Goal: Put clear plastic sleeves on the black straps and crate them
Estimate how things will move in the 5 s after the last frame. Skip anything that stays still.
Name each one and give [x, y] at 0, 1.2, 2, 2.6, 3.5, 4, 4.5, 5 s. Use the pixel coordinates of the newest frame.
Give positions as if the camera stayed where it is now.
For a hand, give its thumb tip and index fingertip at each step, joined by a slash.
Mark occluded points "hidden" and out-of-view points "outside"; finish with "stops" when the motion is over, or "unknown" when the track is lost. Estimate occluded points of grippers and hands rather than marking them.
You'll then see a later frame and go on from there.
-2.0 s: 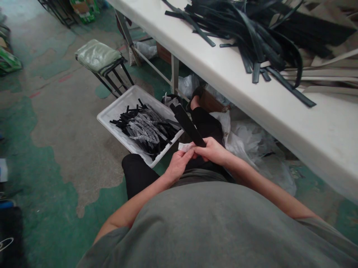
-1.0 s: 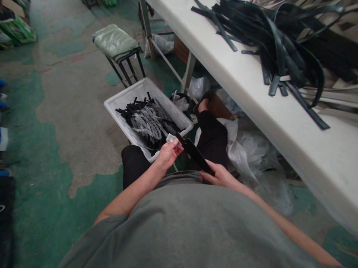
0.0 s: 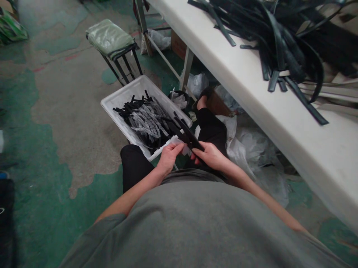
bunch of black straps: [191, 137] [200, 147] [183, 137] [187, 145] [201, 147] [201, 140] [205, 137] [221, 134]
clear plastic sleeve: [179, 144] [166, 139] [156, 131] [157, 144] [162, 139] [182, 146] [171, 159] [186, 163]
black strap: [186, 141] [186, 152] [169, 139] [178, 151] [184, 152] [186, 149] [171, 159] [187, 163]
left hand: [183, 143]/[184, 146] [163, 135]/[165, 138] [174, 143]/[175, 145] [171, 145]/[169, 150] [166, 140]/[166, 139] [170, 135]/[175, 136] [160, 131]/[162, 125] [178, 157]/[183, 149]
right hand: [192, 150]/[192, 152] [197, 159]/[203, 164] [185, 152]/[181, 145] [186, 154]/[181, 147] [198, 161]/[193, 150] [195, 152]/[194, 153] [201, 154]/[197, 143] [210, 151]/[206, 148]

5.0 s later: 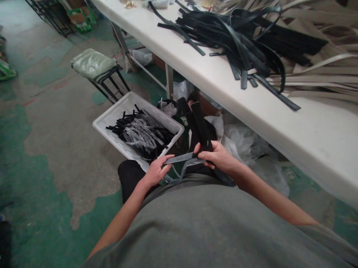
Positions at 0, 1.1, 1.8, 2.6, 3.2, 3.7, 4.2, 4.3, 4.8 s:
bunch of black straps: [204, 136] [212, 144] [254, 147] [282, 151] [220, 124] [185, 134] [178, 132] [178, 131] [179, 135]
clear plastic sleeve: [180, 170] [169, 175] [160, 116] [160, 116] hidden hidden hidden hidden hidden
black strap: [180, 170] [170, 175] [157, 114] [157, 114] hidden hidden hidden hidden hidden
clear plastic sleeve: hidden hidden hidden [265, 147] [203, 140] [181, 150] [145, 134] [148, 135] [172, 149]
left hand: [172, 165]/[175, 156] [159, 144]/[160, 147] [162, 147]/[162, 145] [188, 160]/[188, 162] [207, 153]/[208, 146] [159, 141]/[176, 139] [112, 125]/[112, 119] [117, 129]/[120, 121] [160, 145]/[173, 142]
right hand: [197, 155]/[195, 152] [207, 154]/[207, 157] [245, 147]/[248, 152] [266, 150]/[263, 153] [209, 138]/[207, 140] [184, 148]/[183, 149] [176, 145]/[178, 147] [175, 144]/[177, 147] [177, 149]/[177, 151]

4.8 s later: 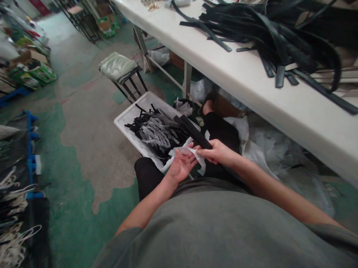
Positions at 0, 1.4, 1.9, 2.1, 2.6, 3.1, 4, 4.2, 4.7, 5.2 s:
bunch of black straps: [199, 138] [187, 140] [196, 131] [197, 128] [188, 145] [189, 154] stops
clear plastic sleeve: [190, 151] [175, 155] [190, 151] [188, 150] [171, 148] [149, 144] [156, 142] [157, 142] [157, 142] [159, 143]
left hand: [177, 146]/[191, 144] [177, 151]/[178, 146] [193, 175]/[191, 170] [183, 167]/[181, 159] [168, 148]/[168, 150] [155, 137]/[156, 141] [161, 138]/[160, 144] [161, 139]/[160, 144] [161, 140]/[161, 144] [165, 141]/[164, 146]
right hand: [196, 152]/[196, 154] [188, 146]/[189, 157] [189, 143]/[199, 148] [190, 142]/[195, 144] [193, 146]/[196, 154] [192, 164]/[199, 165] stops

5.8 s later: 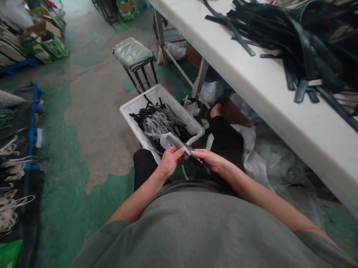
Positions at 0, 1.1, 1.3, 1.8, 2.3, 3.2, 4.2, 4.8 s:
bunch of black straps: [196, 156] [191, 151] [189, 148] [187, 154] [192, 153] [211, 142] [224, 136] [215, 124]
clear plastic sleeve: [172, 141] [153, 132] [154, 126] [156, 136] [162, 141] [181, 143] [181, 169] [205, 173]
black strap: [189, 153] [172, 148] [174, 148] [174, 154] [179, 153] [198, 160] [181, 169] [205, 173]
left hand: [184, 148]/[184, 149] [173, 148]/[172, 150] [179, 151]/[179, 155] [181, 157]/[180, 157] [179, 152]/[178, 152] [187, 150]/[185, 149] [167, 130]/[169, 129] [193, 160]/[195, 163]
right hand: [191, 151]/[194, 157] [192, 162]/[197, 166] [186, 157]/[189, 160] [190, 163]/[194, 167] [193, 163]/[197, 167] [197, 147]/[195, 147] [211, 148]/[204, 151] [203, 137]/[201, 140]

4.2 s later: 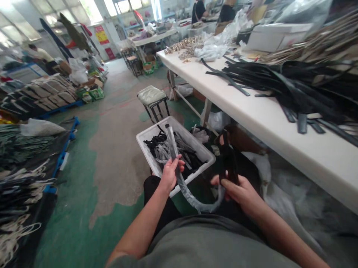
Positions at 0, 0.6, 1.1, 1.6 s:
bunch of black straps: [230, 165] [220, 154] [208, 170] [212, 166]
clear plastic sleeve: [191, 199] [217, 205] [215, 215] [206, 204]
black strap: [191, 199] [217, 205] [215, 215] [206, 204]
left hand: [178, 158]/[179, 156] [203, 189]/[206, 193] [192, 167]/[197, 164] [202, 164]/[206, 165]
right hand: [219, 178]/[214, 180] [210, 166]/[209, 169] [201, 183]/[205, 185] [203, 176]/[204, 178]

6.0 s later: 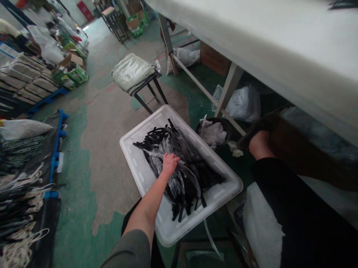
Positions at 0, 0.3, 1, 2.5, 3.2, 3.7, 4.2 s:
left hand: [177, 161]/[180, 160] [200, 181]/[205, 172] unknown

